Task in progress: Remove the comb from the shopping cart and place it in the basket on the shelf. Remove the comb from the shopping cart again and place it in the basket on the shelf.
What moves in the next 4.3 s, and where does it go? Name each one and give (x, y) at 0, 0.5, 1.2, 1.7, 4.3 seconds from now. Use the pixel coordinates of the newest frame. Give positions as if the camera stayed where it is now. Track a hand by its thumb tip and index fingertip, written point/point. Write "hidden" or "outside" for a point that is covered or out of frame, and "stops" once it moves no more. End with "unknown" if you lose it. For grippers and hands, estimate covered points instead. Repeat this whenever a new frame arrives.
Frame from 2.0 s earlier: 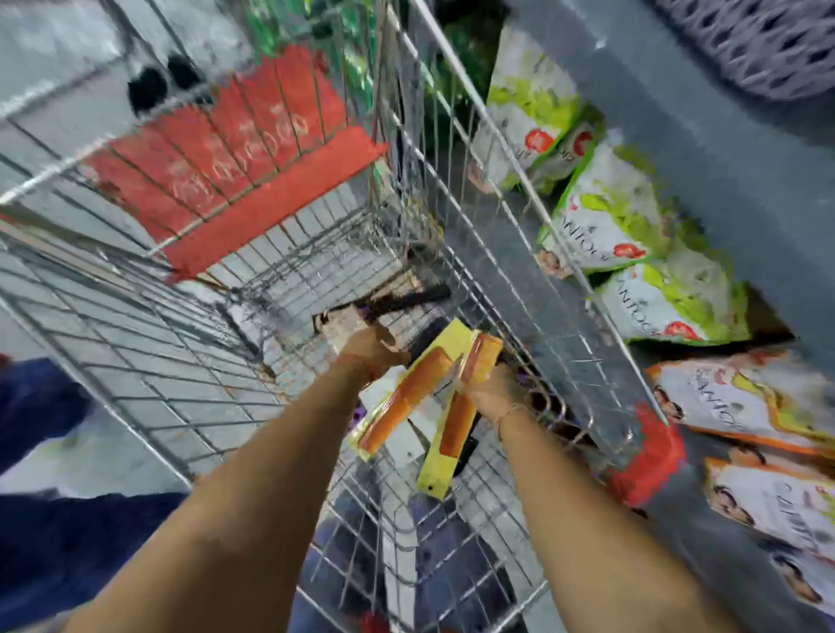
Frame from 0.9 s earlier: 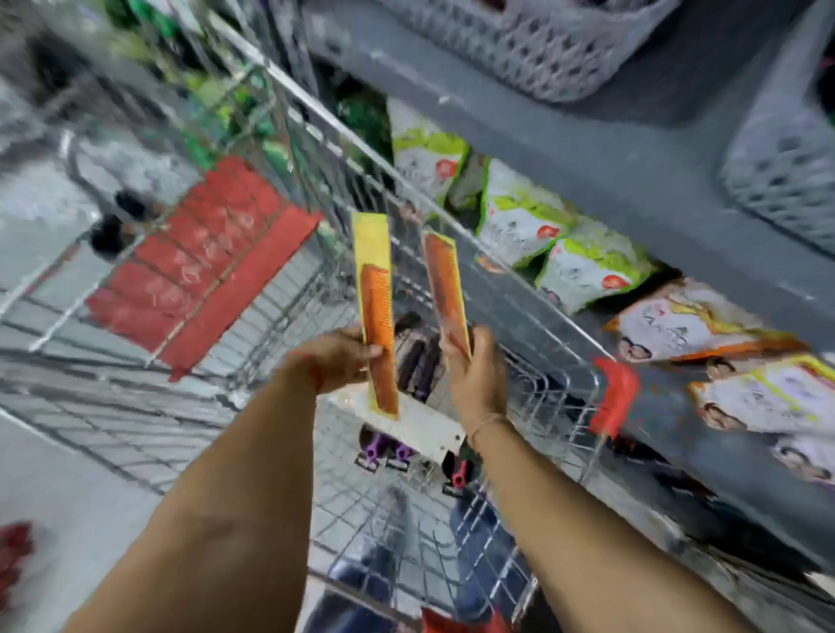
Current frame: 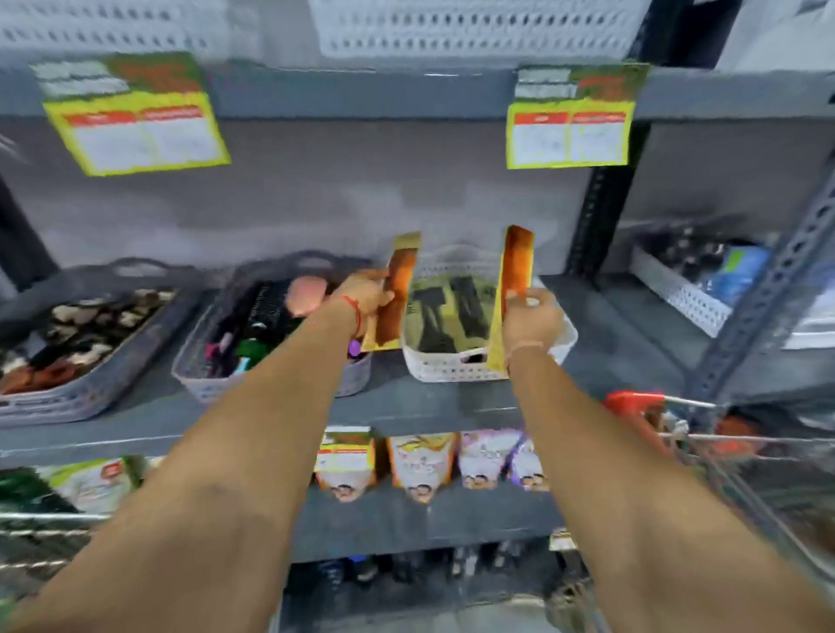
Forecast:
orange comb on yellow card: (395, 291) (436, 311) (447, 316) stops
orange comb on yellow card: (514, 290) (501, 308) hidden hidden (511, 304)
orange comb on yellow card: outside outside outside outside (18, 502)
left hand: (389, 293)/(387, 274) (430, 327)/(422, 313) (60, 396)/(100, 419) outside (86, 477)/(109, 489)
right hand: (515, 291)/(516, 293) (508, 318)/(515, 320) (118, 355)/(150, 361) outside (233, 395)/(259, 390)

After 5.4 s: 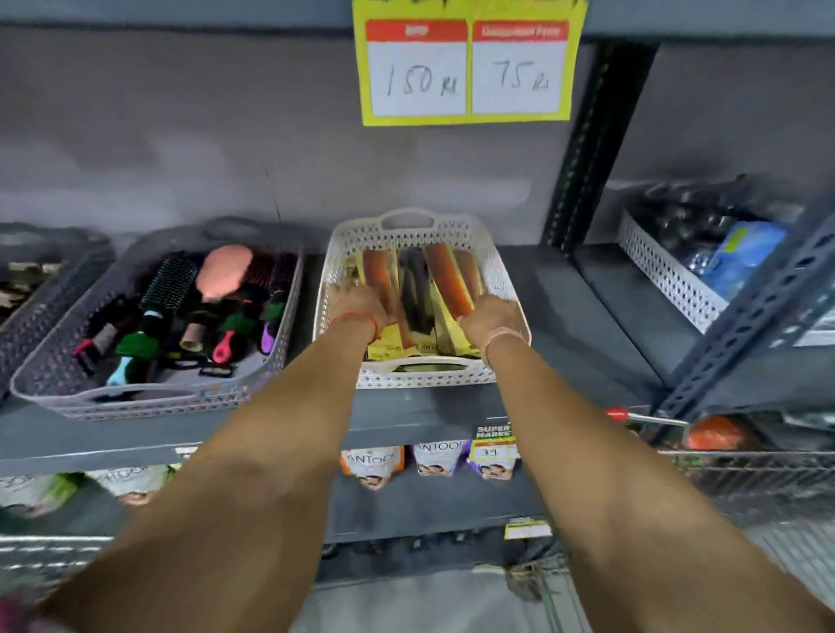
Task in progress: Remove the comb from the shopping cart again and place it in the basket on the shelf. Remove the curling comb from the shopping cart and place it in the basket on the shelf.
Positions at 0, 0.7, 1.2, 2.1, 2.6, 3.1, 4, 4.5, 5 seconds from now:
orange comb on yellow card: (451, 295) (430, 294) stops
purple-handled round curling brush: outside outside outside outside outside outside (52, 254) (120, 313) (106, 319)
purple-handled round curling brush: outside outside outside outside outside outside (160, 253) (223, 302) (227, 302)
left hand: (395, 314)/(373, 301) outside/(15, 342) outside outside outside outside (126, 265)/(131, 264) (166, 318)/(163, 315) (131, 319)/(144, 320)
right hand: (469, 315)/(477, 305) (13, 300)/(77, 263) outside outside outside outside (202, 261)/(214, 259) (255, 308)/(254, 305) (256, 318)/(268, 301)

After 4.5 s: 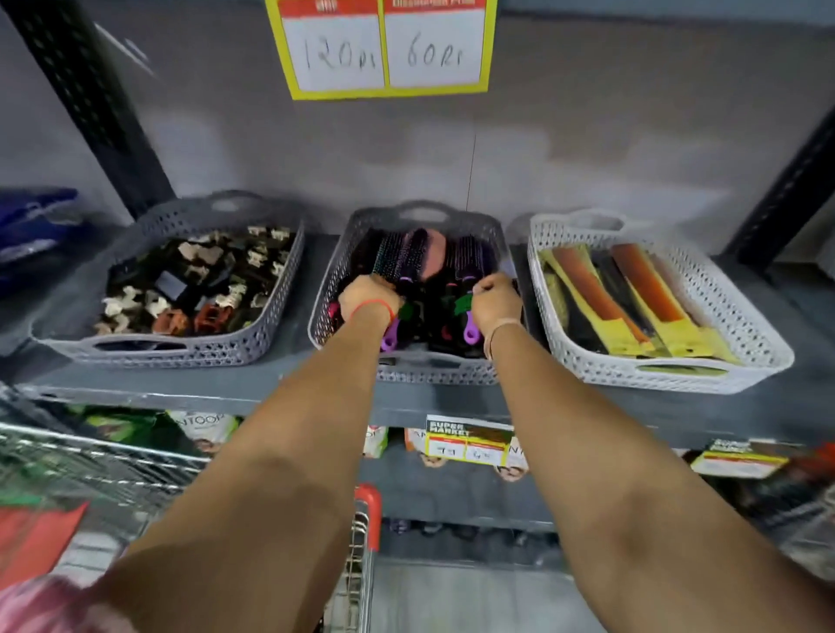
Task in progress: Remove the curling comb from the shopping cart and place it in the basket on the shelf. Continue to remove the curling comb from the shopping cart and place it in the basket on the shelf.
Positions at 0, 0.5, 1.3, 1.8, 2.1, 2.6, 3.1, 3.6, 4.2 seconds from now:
black and purple round curling brush: (171, 615) (171, 615) (171, 615) (167, 618) (174, 619) (193, 607) (136, 602) (213, 314) (407, 267)
pink-handled round curling brush: (316, 608) (316, 608) (316, 608) (306, 615) (260, 594) (271, 590) (228, 567) (308, 350) (470, 283)
left hand: (400, 292)/(387, 288) (375, 289)/(375, 291) (87, 507)/(56, 467) outside outside (224, 624)/outside (190, 596)/(197, 596) (241, 386)/(236, 384) (411, 294)/(403, 296)
right hand: (486, 292)/(478, 289) (482, 301)/(486, 287) (49, 530)/(51, 470) (285, 611)/(303, 561) (241, 601)/(245, 572) (269, 620)/(283, 585) (232, 588)/(236, 580) (316, 365)/(341, 359) (479, 292)/(481, 283)

